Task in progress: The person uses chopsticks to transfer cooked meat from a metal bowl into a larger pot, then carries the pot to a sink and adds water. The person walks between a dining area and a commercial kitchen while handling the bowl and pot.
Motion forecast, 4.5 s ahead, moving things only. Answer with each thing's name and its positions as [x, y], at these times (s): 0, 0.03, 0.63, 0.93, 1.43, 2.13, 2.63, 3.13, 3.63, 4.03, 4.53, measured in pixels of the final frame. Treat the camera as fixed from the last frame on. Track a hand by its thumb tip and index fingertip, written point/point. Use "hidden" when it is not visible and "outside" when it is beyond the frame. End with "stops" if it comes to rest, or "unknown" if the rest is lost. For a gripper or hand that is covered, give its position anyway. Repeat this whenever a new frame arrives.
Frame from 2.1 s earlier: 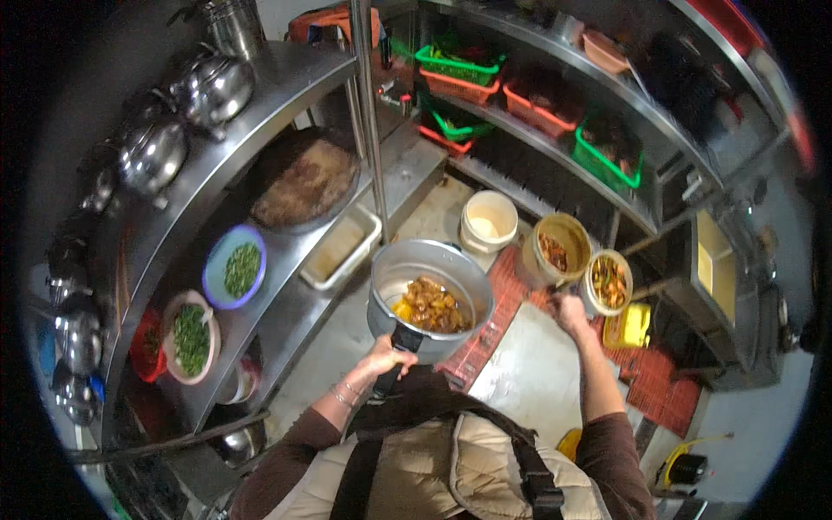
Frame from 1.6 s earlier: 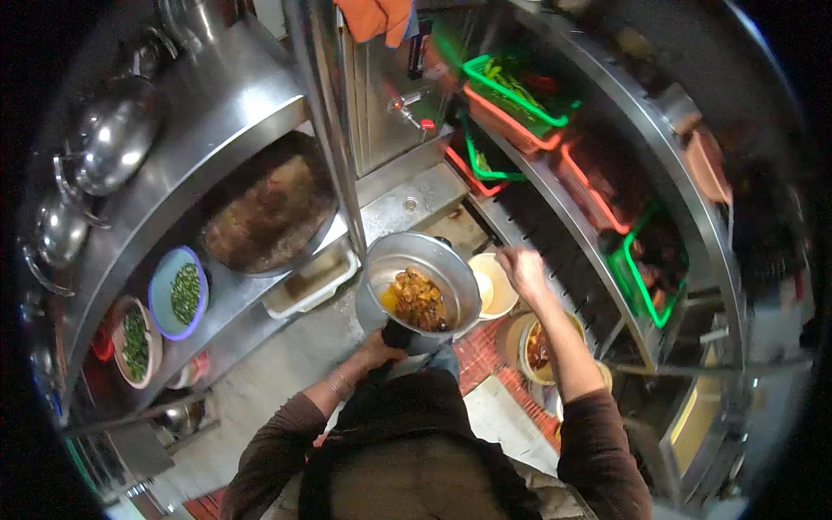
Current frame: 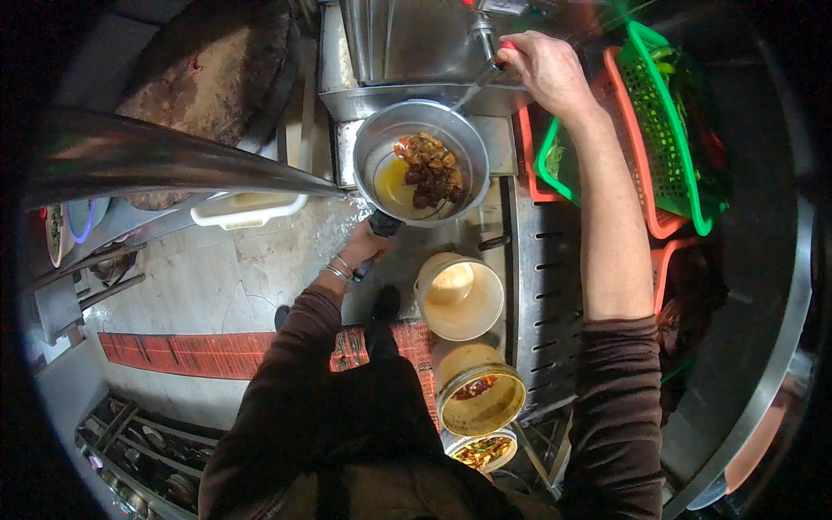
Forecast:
left hand: [393, 243]/[389, 228] [392, 243]/[389, 227] [406, 249]/[395, 227] [409, 252]/[398, 229] [405, 247]/[394, 224] stops

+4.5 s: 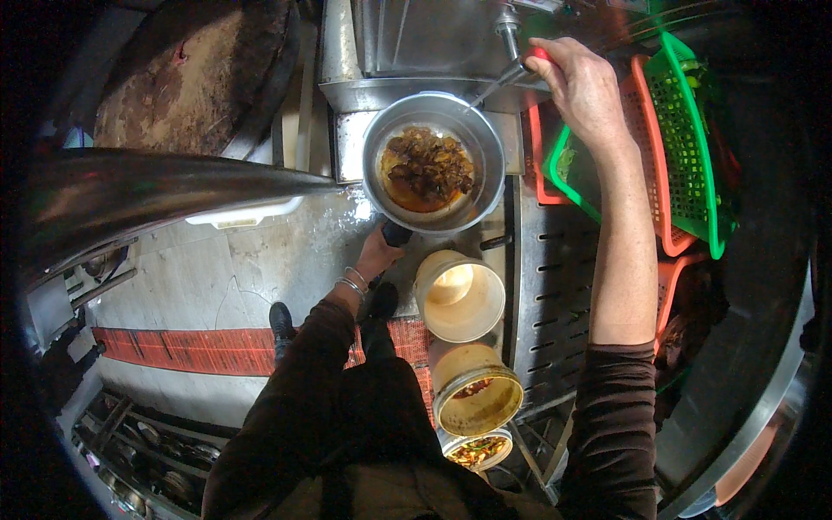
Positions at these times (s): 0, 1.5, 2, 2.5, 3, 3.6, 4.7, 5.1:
metal pressure cooker pot with meat: [433, 162] [402, 195] [419, 239] [425, 190] [424, 165] [424, 162] [309, 349] [160, 410]
red tap handle: [539, 53] [540, 65] [540, 65] [540, 65] [532, 65] [533, 61] [535, 70] [535, 70]
left hand: [403, 250]/[396, 232] [344, 273]/[350, 241] [351, 303]/[357, 280] [367, 274]/[367, 247] [381, 247]/[377, 218] [384, 244]/[380, 216] [301, 437]/[290, 408] [217, 484]/[198, 460]
right hand: [531, 59]/[537, 45] [478, 144]/[472, 147] [507, 193]/[502, 193] [551, 118]/[566, 108] [528, 71]/[533, 46] [540, 51]/[543, 36] [370, 283]/[383, 287] [133, 325]/[158, 328]

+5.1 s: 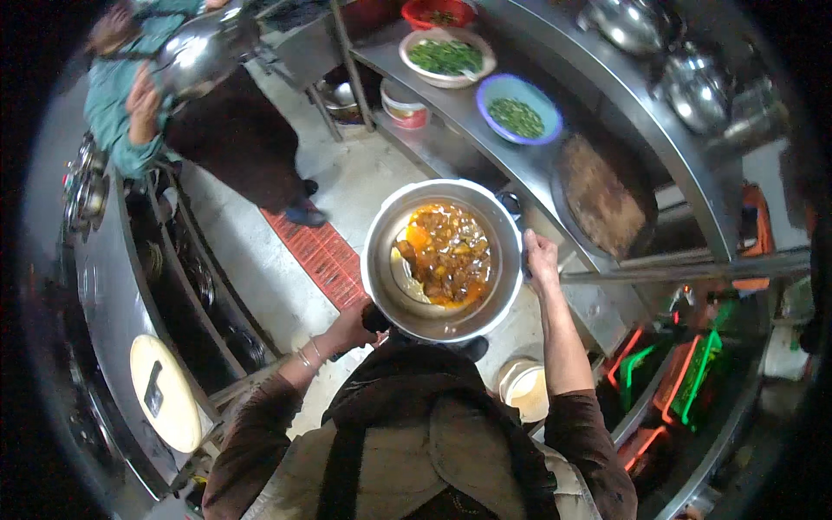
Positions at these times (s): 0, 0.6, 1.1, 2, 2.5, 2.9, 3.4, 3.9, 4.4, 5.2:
metal pressure cooker pot with meat: [442, 261] [301, 266] [195, 268] [158, 138] [179, 73] [181, 56] [192, 48] [193, 49] [194, 46] [208, 24]
left hand: [378, 339]/[382, 309] [290, 373]/[284, 351] [195, 355]/[191, 339] [131, 193]/[134, 186] [144, 113]/[148, 107] [151, 85]/[156, 81] [161, 69]/[165, 68] [165, 66]/[169, 67] [163, 65]/[167, 65] [173, 50]/[180, 44]
right hand: [528, 232]/[520, 247] [323, 181]/[333, 195] [188, 187]/[197, 198] [174, 84]/[175, 92] [199, 30]/[199, 35] [200, 20]/[200, 23] [206, 16]/[207, 19] [208, 17]/[208, 20] [208, 13]/[209, 17] [219, 1]/[223, 1]

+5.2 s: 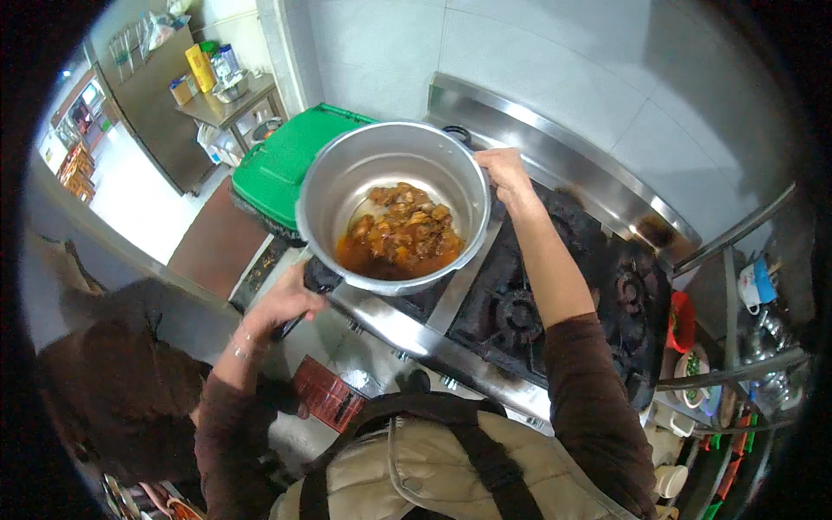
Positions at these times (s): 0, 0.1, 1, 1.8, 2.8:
metal pressure cooker pot with meat: [394, 208] [402, 200] [436, 168] stops
left hand: [326, 303]/[330, 272] [329, 284]/[335, 255] [362, 196]/[364, 183] [394, 153]/[395, 140] [475, 223]/[472, 220]
right hand: [470, 160]/[472, 161] [475, 161]/[481, 163] [546, 173]/[558, 167] unknown

